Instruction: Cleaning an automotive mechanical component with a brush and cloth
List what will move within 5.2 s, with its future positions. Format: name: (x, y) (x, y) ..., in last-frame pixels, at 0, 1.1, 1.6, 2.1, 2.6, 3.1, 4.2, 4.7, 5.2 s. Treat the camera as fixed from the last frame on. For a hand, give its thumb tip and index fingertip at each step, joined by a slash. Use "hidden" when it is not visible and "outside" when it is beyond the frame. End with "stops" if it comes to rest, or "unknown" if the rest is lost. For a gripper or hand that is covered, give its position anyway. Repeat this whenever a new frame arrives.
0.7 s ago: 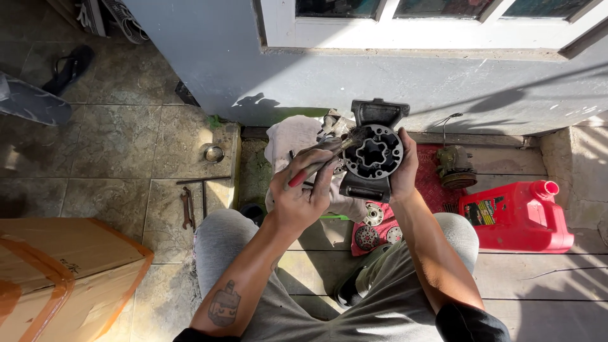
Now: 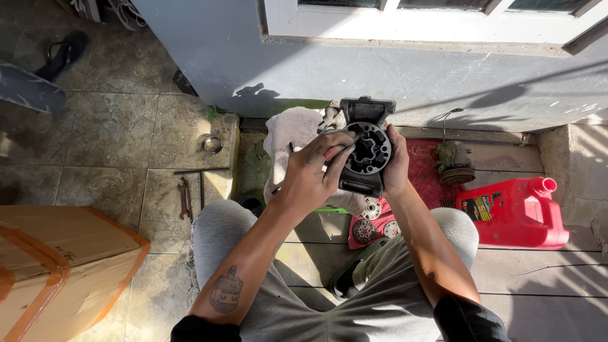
dark metal compressor housing: (365, 148) (370, 137) (365, 141) (367, 137) (373, 131) (371, 133) (362, 141) (359, 147) (378, 138)
red-handled cleaning brush: (342, 146) (346, 145) (346, 149) (353, 159) (346, 164) (350, 164) (348, 161) (334, 151) (328, 165)
left hand: (350, 146)/(351, 146) (351, 147)/(351, 142) (358, 151)/(358, 152) (358, 163)/(358, 162) (350, 168)/(350, 165) (354, 162)/(358, 159) (358, 161)/(359, 157) (343, 153)/(340, 152) (330, 168)/(324, 163)
right hand: (394, 132)/(374, 125) (400, 122)/(377, 117) (396, 123)/(374, 121) (398, 120)/(376, 117) (406, 120)/(383, 113) (407, 116)/(380, 114) (396, 123)/(374, 120) (386, 125)/(366, 121) (409, 122)/(390, 120)

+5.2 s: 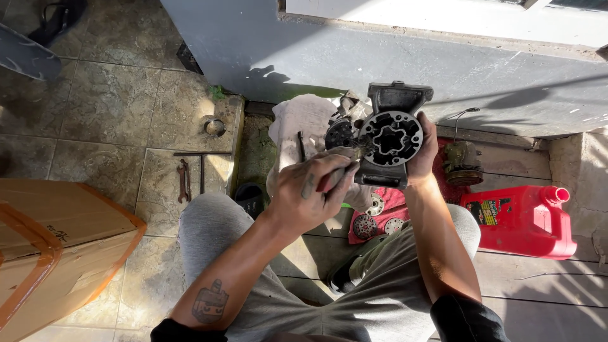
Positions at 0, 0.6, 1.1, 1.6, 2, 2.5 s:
dark metal compressor housing: (391, 137) (390, 136) (384, 134) (364, 138) (358, 137) (365, 136)
red-handled cleaning brush: (343, 165) (349, 158) (366, 166) (364, 171) (373, 174) (357, 161)
left hand: (345, 169)/(339, 163) (355, 157)/(357, 153) (367, 169)/(366, 174) (373, 167)/(373, 164) (383, 177)/(383, 172) (366, 166)/(364, 162)
right hand: (425, 122)/(406, 119) (426, 125)/(406, 121) (418, 123)/(396, 117) (404, 121)/(377, 114) (394, 122)/(370, 115) (399, 118)/(370, 115)

